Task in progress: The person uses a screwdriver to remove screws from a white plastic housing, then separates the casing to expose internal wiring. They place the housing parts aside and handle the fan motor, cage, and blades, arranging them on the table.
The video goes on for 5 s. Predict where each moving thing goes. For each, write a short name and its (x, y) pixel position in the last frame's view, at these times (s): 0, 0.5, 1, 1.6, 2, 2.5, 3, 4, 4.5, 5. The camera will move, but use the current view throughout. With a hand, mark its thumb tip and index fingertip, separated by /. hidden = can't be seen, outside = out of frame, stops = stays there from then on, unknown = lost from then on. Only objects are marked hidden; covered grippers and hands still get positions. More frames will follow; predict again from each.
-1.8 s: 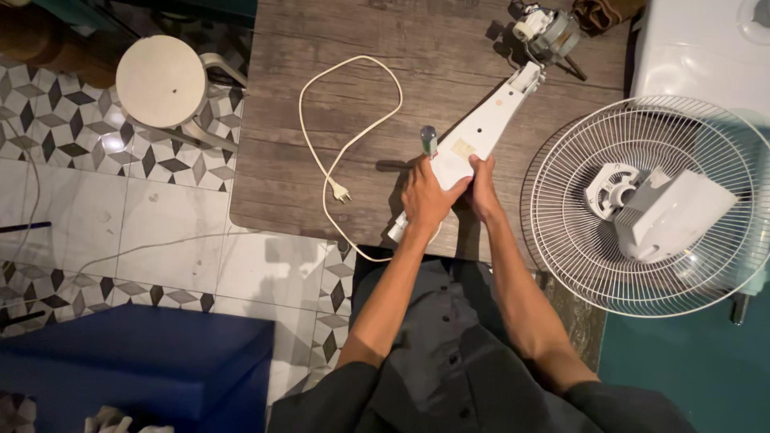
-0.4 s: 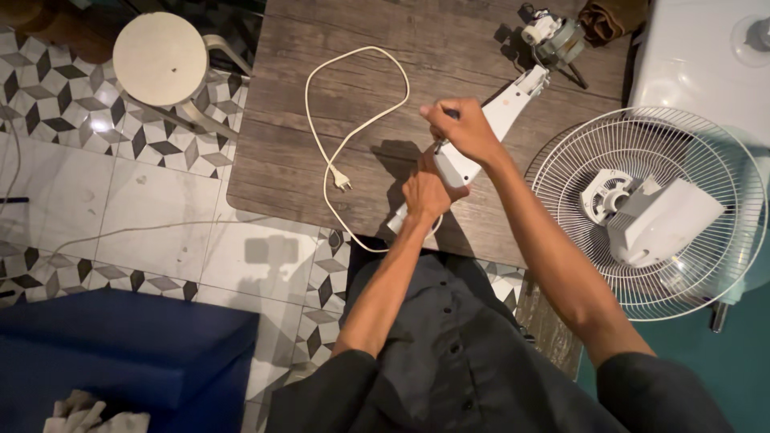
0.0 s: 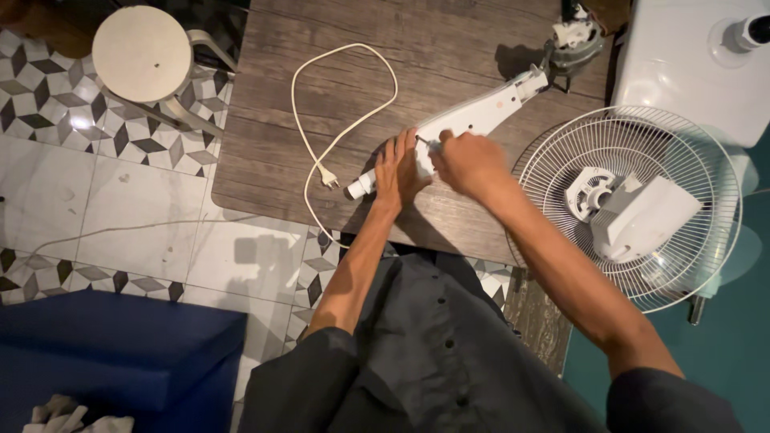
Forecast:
white plastic fan housing: (472, 120) (467, 134) (465, 142) (466, 138) stops
green-handled screwdriver: (433, 146) (437, 167) (436, 178) stops
metal fan motor: (573, 46) (586, 61) (586, 89) (582, 82) stops
right hand: (430, 155)/(447, 146) (445, 174)/(448, 177) (446, 192)/(437, 202) (438, 183)/(457, 193) (449, 188)/(454, 168) (443, 194)/(448, 174) (444, 197)/(447, 171) (436, 193)/(439, 176) (425, 181)/(442, 171) (433, 185)/(445, 179)

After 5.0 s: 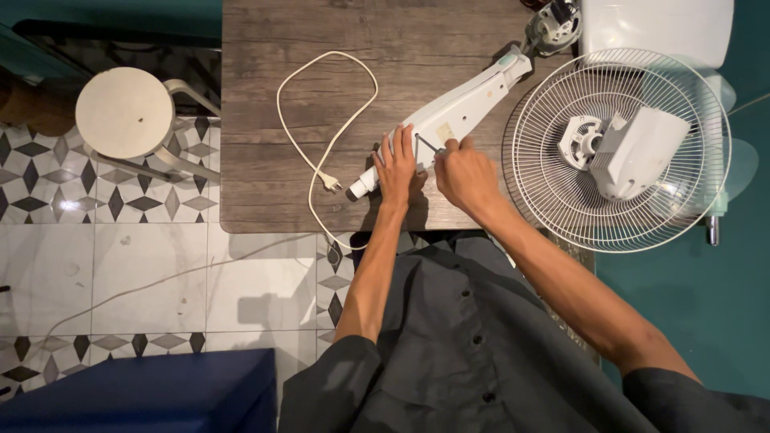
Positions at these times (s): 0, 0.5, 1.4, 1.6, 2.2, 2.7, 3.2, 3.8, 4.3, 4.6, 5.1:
green-handled screwdriver: (437, 152) (437, 150) (445, 154) (444, 152) (446, 151) (432, 140) (427, 139) (503, 138) (481, 168) (476, 169) (480, 176)
metal fan motor: (553, 26) (553, 26) (553, 26) (553, 26) (553, 26) (553, 26) (553, 26) (523, 29) (523, 26) (520, 14) (513, 2)
left hand: (423, 168)/(407, 124) (421, 171)/(407, 125) (424, 173)/(406, 124) (420, 173)/(407, 126) (419, 172)/(408, 127) (425, 175)/(407, 125) (424, 174)/(407, 125) (425, 169)/(398, 118) (428, 160)/(396, 112) (432, 149)/(397, 110) (433, 149)/(394, 117)
right hand: (440, 162)/(450, 153) (440, 160)/(451, 158) (449, 170)/(453, 155) (446, 170)/(449, 155) (447, 162)/(448, 153) (451, 158)/(440, 143) (451, 157)/(434, 140) (495, 151)/(507, 139) (481, 184)/(491, 179) (474, 187)/(487, 173) (441, 138)/(429, 134)

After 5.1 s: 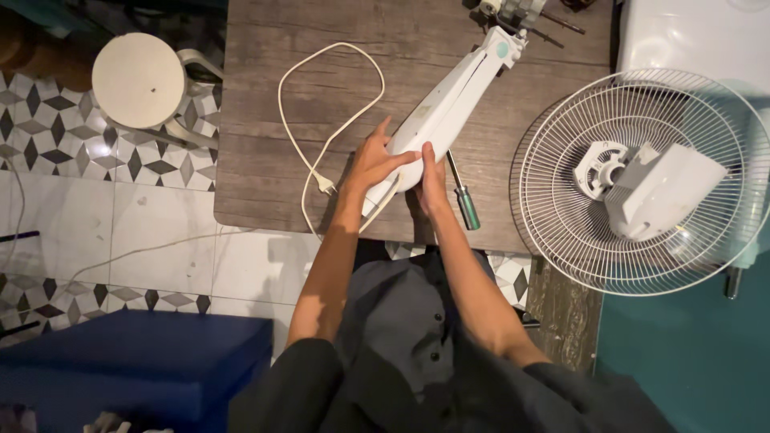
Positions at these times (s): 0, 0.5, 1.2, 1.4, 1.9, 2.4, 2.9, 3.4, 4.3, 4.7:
white plastic fan housing: (443, 113) (444, 111) (439, 107) (431, 100) (434, 102) (426, 94) (439, 104) (446, 110) (438, 116) (444, 119)
metal fan motor: (517, 10) (519, 9) (525, 14) (517, 9) (511, 7) (510, 12) (518, 10) (542, 14) (526, 30) (538, 22)
left hand: (417, 159)/(385, 115) (415, 152)/(384, 103) (410, 157)/(382, 98) (402, 161)/(358, 97) (383, 172)/(364, 149) (374, 161)/(357, 137) (379, 172)/(362, 145) (375, 174)/(362, 148) (375, 185)/(366, 170) (373, 184)/(363, 169)
right hand: (431, 145)/(424, 136) (431, 144)/(427, 135) (434, 154)/(436, 158) (427, 124)/(438, 116) (399, 162)/(367, 135) (396, 155)/(365, 125) (403, 169)/(368, 131) (400, 175)/(370, 136) (402, 180)/(377, 143) (463, 216)/(487, 194)

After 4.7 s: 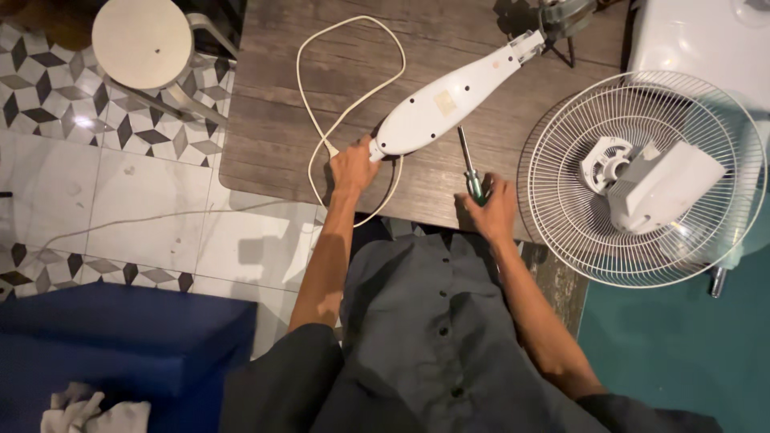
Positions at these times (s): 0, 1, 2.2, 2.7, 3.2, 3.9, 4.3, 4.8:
white plastic fan housing: (451, 100) (445, 102) (443, 97) (445, 94) (444, 91) stops
green-handled screwdriver: (470, 172) (406, 168) (367, 148) (357, 145) (356, 142) (356, 138) hidden hidden
right hand: (466, 194)/(490, 173) (416, 178)/(430, 166) (374, 154)/(383, 138) (359, 140)/(379, 122) (361, 146)/(372, 125) (368, 146)/(375, 135) (371, 150)/(369, 139) (376, 141)/(381, 139)

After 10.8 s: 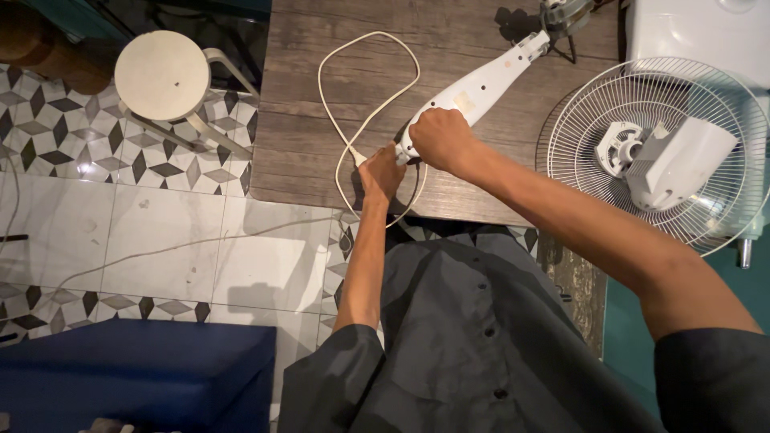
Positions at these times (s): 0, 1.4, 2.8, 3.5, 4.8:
green-handled screwdriver: hidden hidden (485, 146) (10, 65) hidden
right hand: (424, 142)/(430, 139) (494, 174)/(506, 162) (427, 144)/(435, 123) (400, 165)/(407, 146) (413, 150)/(409, 133)

